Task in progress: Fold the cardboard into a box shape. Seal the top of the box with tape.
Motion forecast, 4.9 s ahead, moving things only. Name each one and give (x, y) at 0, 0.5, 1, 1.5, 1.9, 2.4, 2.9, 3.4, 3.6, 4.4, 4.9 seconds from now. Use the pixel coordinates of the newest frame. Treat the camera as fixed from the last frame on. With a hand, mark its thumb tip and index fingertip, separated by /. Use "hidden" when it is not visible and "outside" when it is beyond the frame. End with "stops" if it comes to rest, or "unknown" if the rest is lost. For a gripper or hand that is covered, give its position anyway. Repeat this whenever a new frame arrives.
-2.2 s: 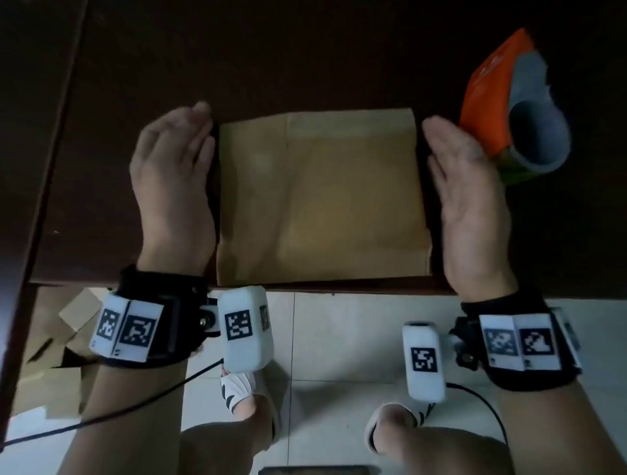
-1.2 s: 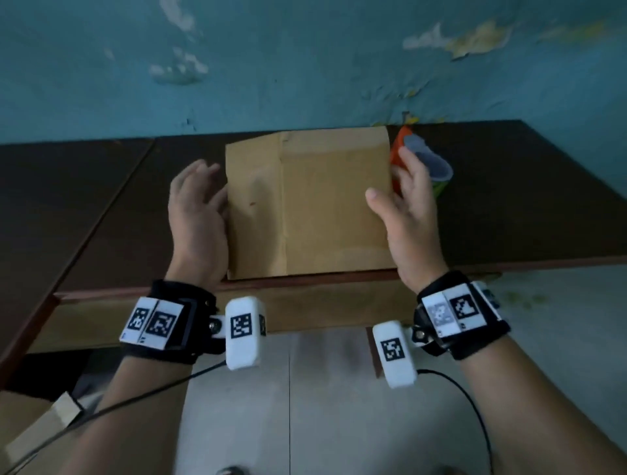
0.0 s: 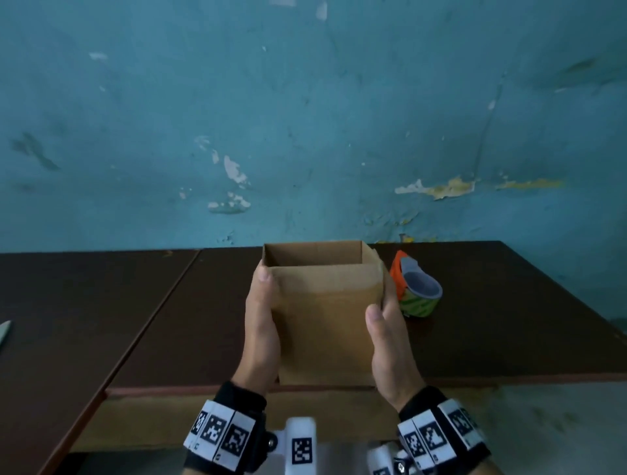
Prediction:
left hand: (264, 265)/(291, 258) (278, 277)/(290, 246) (283, 270)/(309, 246) (310, 280)/(319, 248) (315, 270)/(320, 249) (285, 249)/(276, 226) (298, 260)/(287, 240) (297, 260)/(291, 273) (298, 268)/(290, 266) (304, 260)/(303, 257) (306, 269)/(307, 263)
right hand: (369, 296)/(369, 254) (365, 288)/(372, 249) (369, 285)/(375, 248) (365, 283)/(368, 251) (363, 285)/(361, 251) (371, 278)/(352, 263) (371, 278)/(373, 242) (366, 276)/(364, 263) (367, 271)/(364, 265) (364, 268)/(369, 265) (368, 268)/(370, 265)

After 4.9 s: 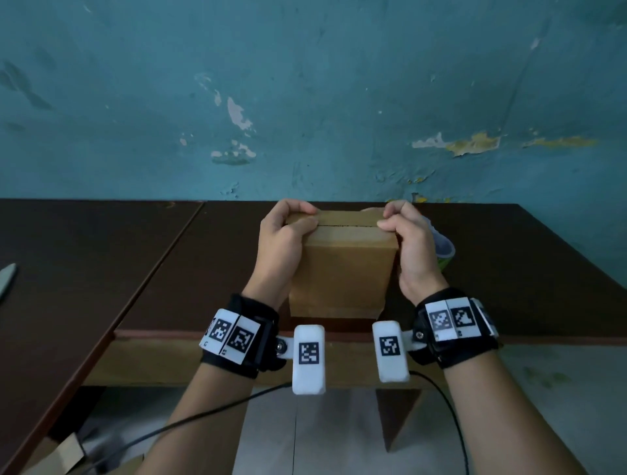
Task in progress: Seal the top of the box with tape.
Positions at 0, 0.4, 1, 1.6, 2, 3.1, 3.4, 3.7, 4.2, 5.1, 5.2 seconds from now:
brown cardboard box: (343, 263) (344, 264) (352, 266) (359, 271) (353, 275) stops
orange tape dispenser with tape roll: (441, 247) (417, 240) (444, 194) (370, 184) (363, 190) (334, 197) (328, 200) (338, 197) (331, 198) stops
left hand: (316, 220)/(318, 213) (314, 224)/(314, 218) (319, 225)/(320, 222) (327, 224)/(327, 223) (280, 194)/(310, 210) (275, 232)/(287, 232) (258, 244)/(265, 249) (233, 254)/(234, 263) (283, 273)/(285, 290) (288, 270)/(291, 288) (289, 270)/(292, 289)
right hand: (381, 221)/(384, 218) (412, 239)/(425, 229) (492, 161)/(490, 180) (410, 143)/(399, 159) (400, 148)/(392, 160) (359, 227)/(351, 184) (356, 230)/(349, 194) (365, 223)/(351, 186) stops

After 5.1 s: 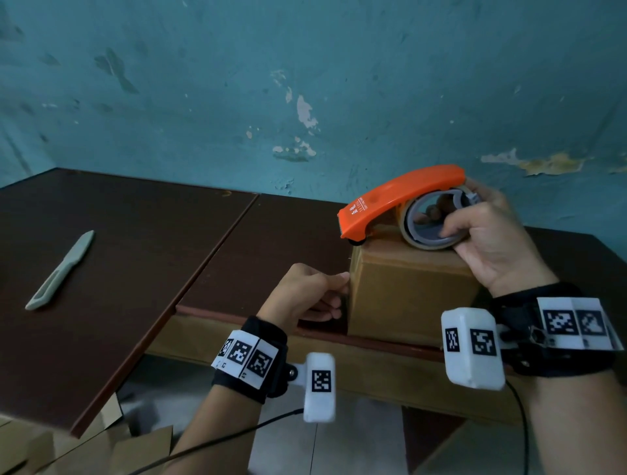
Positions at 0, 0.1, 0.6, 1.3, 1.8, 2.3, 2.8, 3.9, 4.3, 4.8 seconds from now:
orange tape dispenser with tape roll: (415, 205) (416, 204) (416, 204) (415, 205) (414, 203) (413, 203) (435, 205) (463, 206) stops
left hand: (348, 273)/(348, 291) (348, 272)/(349, 292) (351, 270)/(350, 290) (345, 266)/(337, 239) (399, 249)/(373, 213) (402, 244)/(377, 208) (400, 249)/(375, 214) (394, 250)/(378, 214) (398, 246)/(367, 212) (394, 242)/(381, 244)
right hand: (437, 236)/(434, 195) (438, 235)/(434, 195) (436, 234)/(436, 195) (435, 235)/(433, 195) (437, 234)/(431, 195) (434, 230)/(433, 190) (454, 227)/(466, 182) (482, 227)/(503, 177) (494, 223)/(505, 169) (494, 223)/(502, 172)

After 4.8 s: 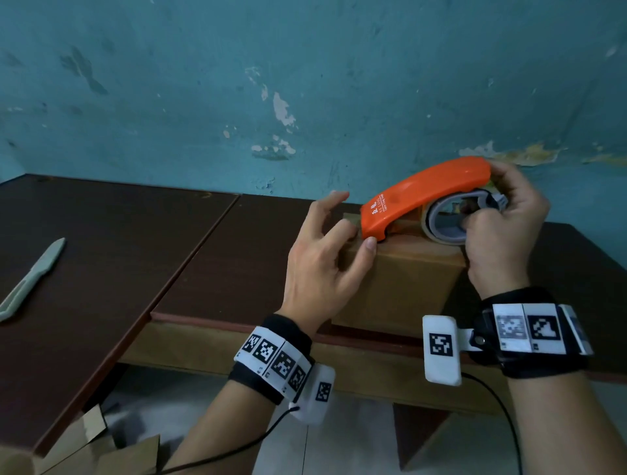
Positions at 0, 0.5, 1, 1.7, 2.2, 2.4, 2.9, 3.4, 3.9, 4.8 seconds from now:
orange tape dispenser with tape roll: (438, 199) (438, 195) (425, 182) (436, 183) (460, 180) (455, 183) (450, 184) (451, 181) (454, 183) (475, 183)
left hand: (368, 238)/(356, 241) (371, 241)/(374, 195) (377, 235)/(365, 191) (389, 234)/(348, 191) (384, 235)/(357, 203) (382, 235)/(357, 204) (380, 233)/(378, 220) (370, 232)/(383, 203) (397, 247)/(380, 211) (396, 246)/(379, 218)
right hand: (467, 215)/(471, 163) (472, 201)/(479, 166) (447, 180)/(448, 180) (449, 201)/(465, 167) (493, 192)/(493, 165) (490, 195)/(502, 150) (488, 195)/(493, 156) (452, 182)/(452, 179) (462, 202)/(457, 200) (496, 194)/(501, 180)

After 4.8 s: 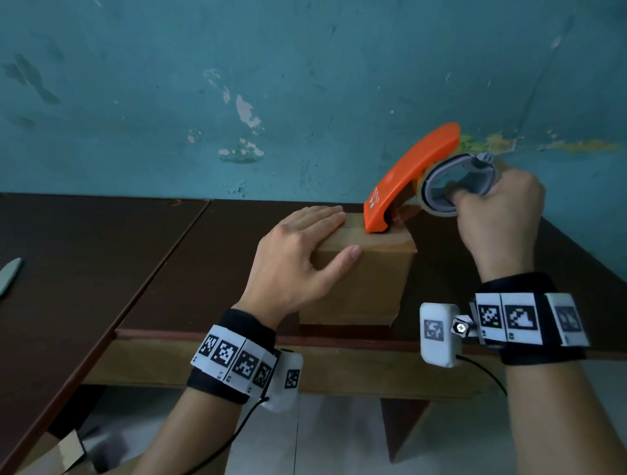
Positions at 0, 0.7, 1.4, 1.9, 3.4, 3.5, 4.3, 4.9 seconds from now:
brown cardboard box: (357, 271) (354, 271) (354, 270) (354, 269) (345, 268) stops
orange tape dispenser with tape roll: (432, 176) (425, 169) (465, 172) (471, 162) (457, 180) stops
left hand: (357, 243)/(342, 216) (396, 260)/(358, 200) (394, 263)/(357, 213) (393, 267)/(358, 200) (412, 253)/(383, 194) (412, 253)/(383, 194) (412, 261)/(370, 198) (403, 261)/(374, 205)
right hand: (452, 186)/(456, 172) (422, 177)/(419, 184) (476, 194)/(483, 189) (484, 183)/(493, 171) (465, 197)/(472, 196) (464, 195)/(472, 191) (447, 191)/(445, 187) (452, 200)/(450, 198)

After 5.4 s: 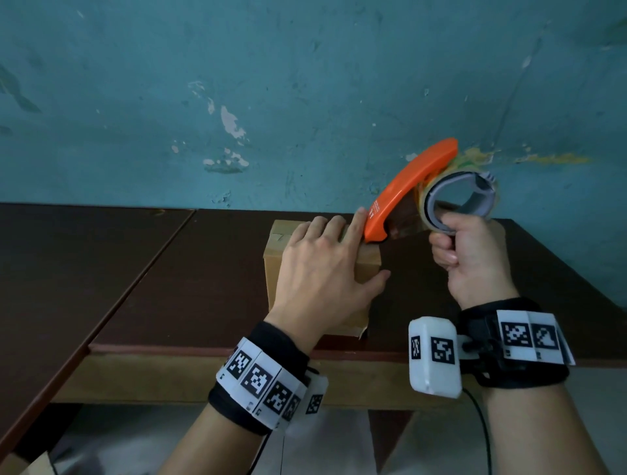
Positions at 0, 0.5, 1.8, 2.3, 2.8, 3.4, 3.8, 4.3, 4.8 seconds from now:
brown cardboard box: (321, 277) (319, 277) (301, 272) stops
orange tape dispenser with tape roll: (433, 190) (455, 195) (478, 201) (455, 226) (432, 229) (468, 224) (463, 227) (430, 234) (400, 227)
left hand: (385, 270)/(355, 209) (381, 267)/(357, 215) (364, 263)/(333, 220) (364, 262)/(331, 222) (365, 265)/(330, 221) (361, 262)/(335, 221) (361, 264)/(335, 221) (366, 271)/(334, 220) (365, 277)/(331, 216)
right hand: (436, 216)/(437, 211) (461, 217)/(462, 213) (489, 223)/(501, 211) (472, 251)/(474, 220) (466, 243)/(459, 216) (482, 248)/(490, 222) (490, 253)/(487, 222) (464, 237)/(459, 214) (415, 248)/(413, 208)

